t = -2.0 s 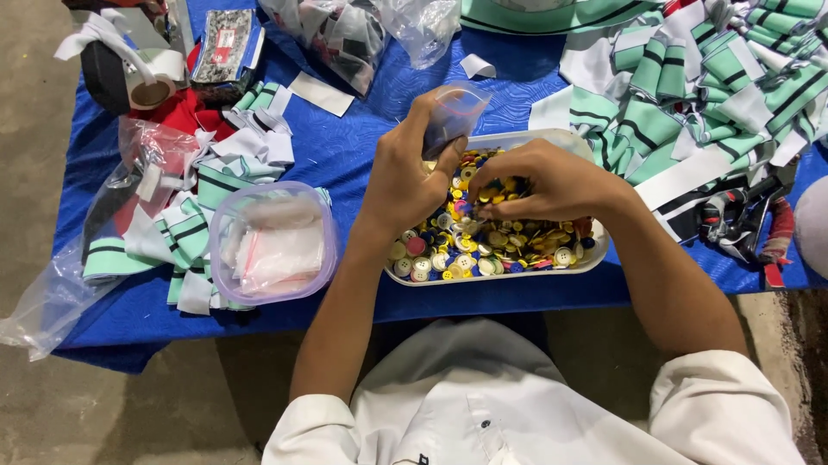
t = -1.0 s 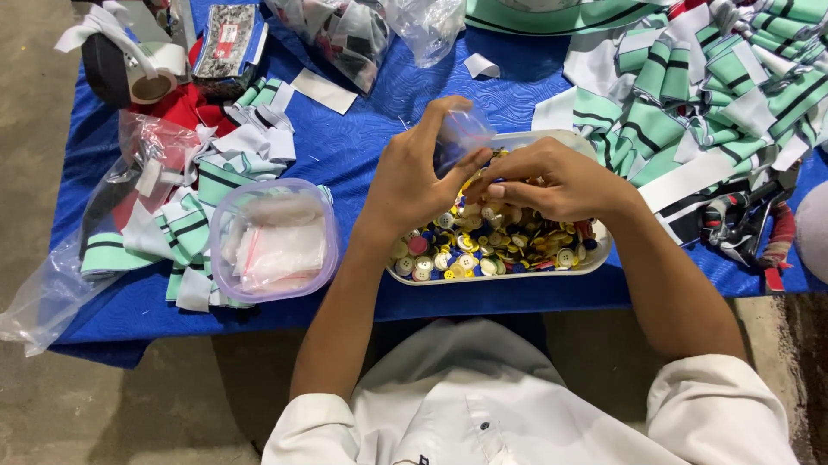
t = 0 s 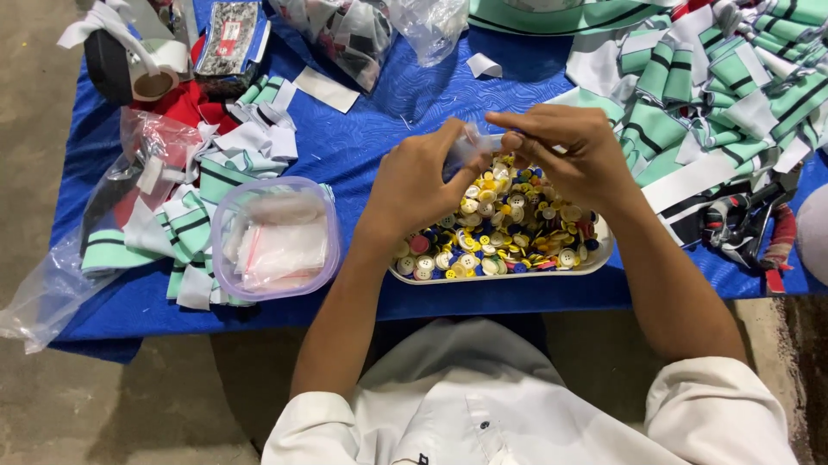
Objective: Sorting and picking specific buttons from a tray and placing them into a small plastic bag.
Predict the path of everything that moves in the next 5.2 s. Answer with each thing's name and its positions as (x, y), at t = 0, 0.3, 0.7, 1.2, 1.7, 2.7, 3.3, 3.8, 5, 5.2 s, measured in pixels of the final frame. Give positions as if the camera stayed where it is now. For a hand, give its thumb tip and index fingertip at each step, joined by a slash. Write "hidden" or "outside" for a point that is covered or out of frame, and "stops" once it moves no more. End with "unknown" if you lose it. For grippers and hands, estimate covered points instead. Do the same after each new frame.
small clear zip bag with dark buttons: (471, 149) (473, 161) (472, 150) (466, 129) (455, 127) (460, 136) (459, 136) (471, 152) (455, 118) (459, 125)
left hand: (486, 165)/(470, 146) (493, 179)/(480, 148) (493, 169)/(485, 141) (481, 162)/(477, 105) (473, 155)/(468, 109) (479, 153)/(472, 107) (483, 152)/(472, 106) (487, 169)/(479, 143) (483, 150)/(463, 85) (480, 155)/(468, 98)
right hand: (510, 137)/(491, 118) (499, 146)/(483, 133) (517, 128)/(496, 125) (496, 150)/(486, 143) (487, 191)/(476, 179) (499, 188)/(470, 175) (498, 174)/(479, 167) (514, 151)/(499, 141) (482, 207)/(460, 178) (500, 194)/(467, 170)

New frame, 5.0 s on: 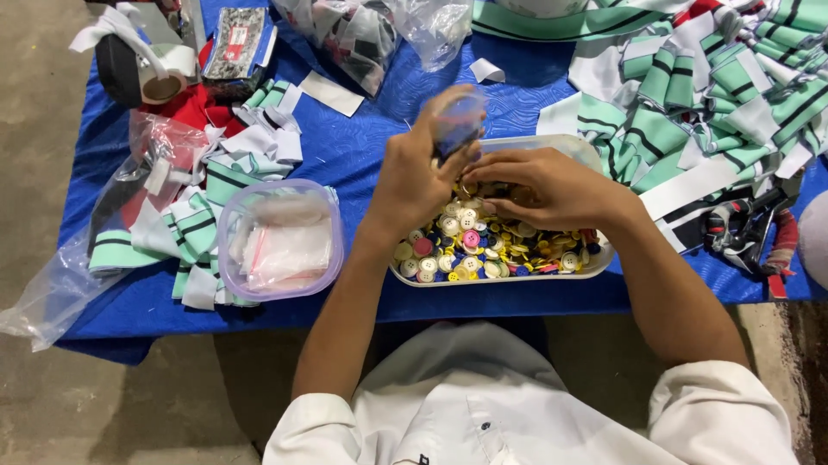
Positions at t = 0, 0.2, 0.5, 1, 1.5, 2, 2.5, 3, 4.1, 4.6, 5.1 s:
small clear zip bag with dark buttons: (458, 123) (462, 129) (455, 125) (464, 136) (469, 142) (468, 142) (464, 150) stops
left hand: (486, 155)/(466, 90) (482, 159)/(471, 103) (475, 144)/(473, 102) (472, 158)/(480, 103) (460, 176)/(480, 108) (460, 175)/(480, 107) (483, 168)/(474, 137) (486, 164)/(471, 152) (480, 160)/(470, 143) (476, 165)/(467, 143) (482, 162)/(470, 145)
right hand: (484, 210)/(463, 182) (502, 198)/(470, 174) (487, 204)/(461, 187) (493, 196)/(480, 188) (495, 184)/(477, 168) (498, 180)/(479, 162) (503, 181)/(491, 176) (491, 260)/(468, 203) (491, 207)/(464, 162) (508, 180)/(477, 153) (497, 197)/(481, 190)

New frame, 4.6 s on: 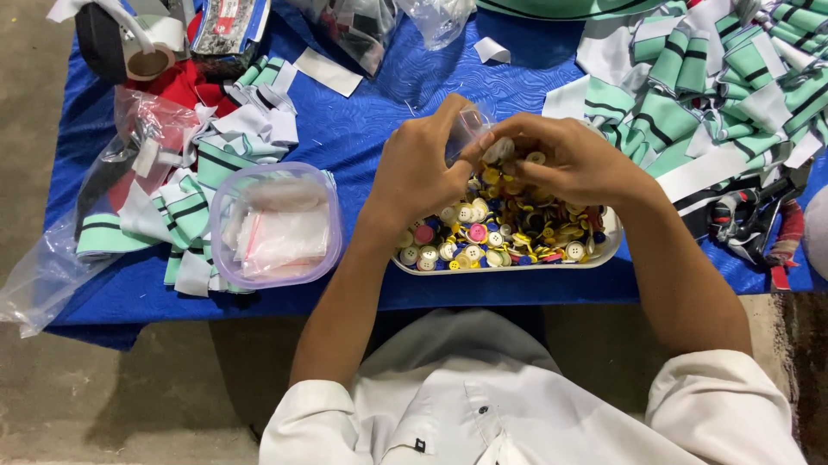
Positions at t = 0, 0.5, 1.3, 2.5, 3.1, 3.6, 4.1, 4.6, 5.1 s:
small clear zip bag with dark buttons: (467, 130) (468, 131) (483, 156) (465, 117) (460, 113) (460, 113) (464, 121) (482, 145) (479, 141)
left hand: (482, 148)/(473, 125) (489, 145)/(477, 127) (505, 186)/(494, 151) (496, 151)/(483, 87) (480, 133)/(479, 94) (475, 129)/(480, 74) (494, 134)/(469, 116) (507, 165)/(486, 137) (511, 160)/(497, 135)
right hand: (514, 165)/(482, 136) (503, 183)/(486, 175) (511, 145)/(500, 136) (493, 216)/(471, 203) (517, 160)/(486, 154) (506, 178)/(477, 161) (504, 181)/(491, 173) (519, 147)/(515, 137) (534, 122)/(519, 104)

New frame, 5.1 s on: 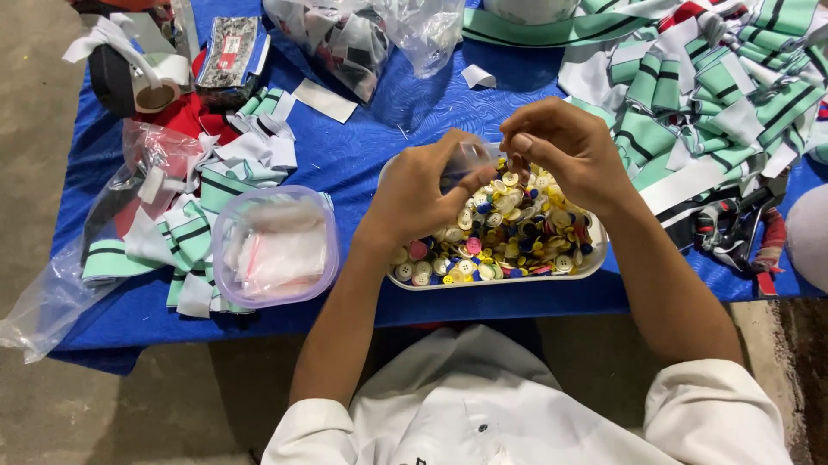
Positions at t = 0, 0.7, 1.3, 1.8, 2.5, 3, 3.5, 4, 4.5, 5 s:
small clear zip bag with dark buttons: (466, 161) (465, 130) (469, 146) (471, 162) (461, 132) (462, 131) (456, 131) (458, 134) (461, 134) (469, 152)
left hand: (496, 178)/(482, 155) (467, 164)/(470, 115) (487, 171)/(482, 121) (487, 186)/(477, 152) (471, 168)/(459, 98) (479, 166)/(466, 96) (460, 156)/(465, 90) (458, 157)/(466, 95) (458, 161)/(468, 100) (485, 174)/(474, 146)
right hand: (516, 142)/(502, 126) (501, 208)/(484, 206) (486, 212)/(473, 204) (504, 150)/(498, 141) (485, 203)/(473, 197) (483, 222)/(469, 212) (496, 172)/(475, 171) (491, 195)/(467, 168) (494, 194)/(479, 182) (508, 160)/(499, 138)

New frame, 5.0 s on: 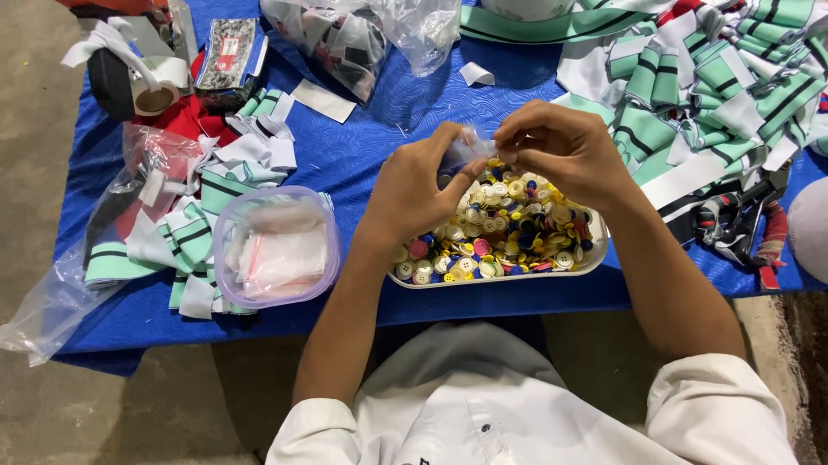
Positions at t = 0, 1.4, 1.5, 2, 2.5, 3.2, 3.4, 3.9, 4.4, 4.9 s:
small clear zip bag with dark buttons: (467, 150) (458, 125) (460, 128) (452, 133) (454, 133) (457, 148) (473, 164) (473, 156) (465, 149) (458, 148)
left hand: (483, 172)/(473, 144) (468, 155)/(463, 97) (467, 157)/(461, 97) (469, 153)/(458, 92) (468, 153)/(461, 96) (486, 160)/(471, 138) (492, 184)/(483, 159) (472, 193)/(488, 136) (462, 181)/(479, 123) (488, 158)/(475, 139)
right hand: (507, 157)/(497, 136) (483, 234)/(464, 214) (485, 227)/(467, 210) (491, 179)/(477, 190) (490, 195)/(474, 186) (501, 184)/(488, 181) (511, 150)/(503, 139) (517, 180)/(497, 164) outside (520, 177)/(497, 178)

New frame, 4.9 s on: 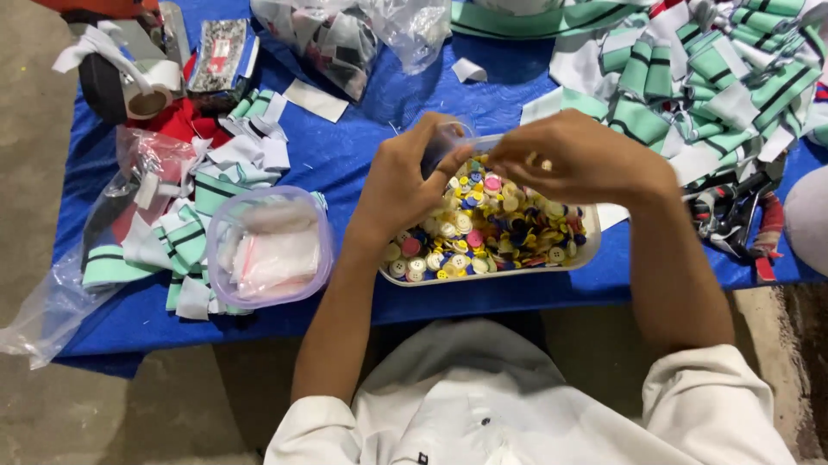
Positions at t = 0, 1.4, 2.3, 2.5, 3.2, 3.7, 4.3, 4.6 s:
small clear zip bag with dark buttons: (448, 145) (456, 159) (448, 126) (445, 126) (427, 116) (430, 118) (438, 125) (441, 129)
left hand: (478, 154)/(465, 135) (472, 179)/(461, 156) (458, 149)/(451, 98) (466, 154)/(453, 114) (445, 134)/(436, 99) (436, 134)/(437, 90) (441, 148)/(445, 104) (441, 151)/(454, 104)
right hand: (511, 172)/(489, 173) (489, 146)/(485, 131) (463, 223)/(453, 190) (479, 216)/(459, 201) (488, 171)/(462, 164) (479, 179)/(465, 175) (477, 210)/(468, 203) (475, 195)/(463, 186)

